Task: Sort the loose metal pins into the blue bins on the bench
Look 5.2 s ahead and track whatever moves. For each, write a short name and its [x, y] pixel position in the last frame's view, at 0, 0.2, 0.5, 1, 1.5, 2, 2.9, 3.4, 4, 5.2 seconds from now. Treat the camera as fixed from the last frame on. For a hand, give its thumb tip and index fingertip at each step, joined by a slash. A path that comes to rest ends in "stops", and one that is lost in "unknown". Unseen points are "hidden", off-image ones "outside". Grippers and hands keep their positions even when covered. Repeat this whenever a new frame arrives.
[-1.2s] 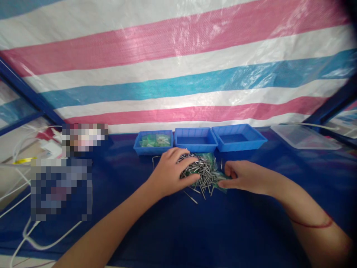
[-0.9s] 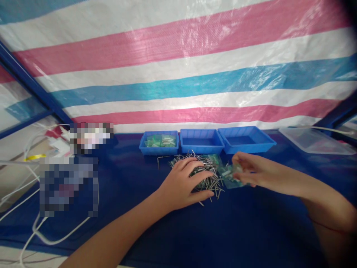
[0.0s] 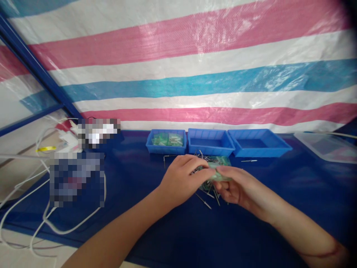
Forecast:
small green plastic bag of pins: [218, 175] [216, 167] [209, 174] [159, 133] [166, 138] [161, 139] [161, 139] [161, 139] [161, 139] hidden
small green plastic bag of pins: [222, 161] [222, 161] [222, 161] [222, 161] [222, 161] [220, 161] [224, 165] [216, 160] [205, 157] [163, 136]
left hand: [211, 176]/[214, 173] [218, 185]/[213, 164] [203, 159]/[206, 158] [156, 131]/[155, 128] [161, 133]/[161, 134] [227, 192]/[225, 168] [218, 172]/[212, 153] [209, 162]/[210, 164] [205, 158]/[205, 158] [159, 130]/[157, 127]
right hand: [216, 166]/[214, 178] [220, 166]/[218, 170] [222, 178]/[208, 169] [236, 160]/[237, 144] [240, 160]/[237, 163] [226, 159]/[228, 162] [232, 162]/[231, 160] [219, 170]/[219, 171] [224, 164]/[220, 161] [238, 154]/[237, 144]

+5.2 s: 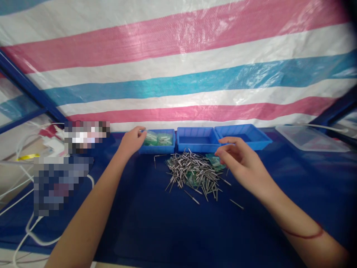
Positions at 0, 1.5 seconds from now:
small green plastic bag of pins: [215, 162] [203, 171]
left hand: [146, 132]/[145, 129] [190, 168]/[197, 166]
right hand: [218, 151]/[218, 142] [203, 159]/[199, 175]

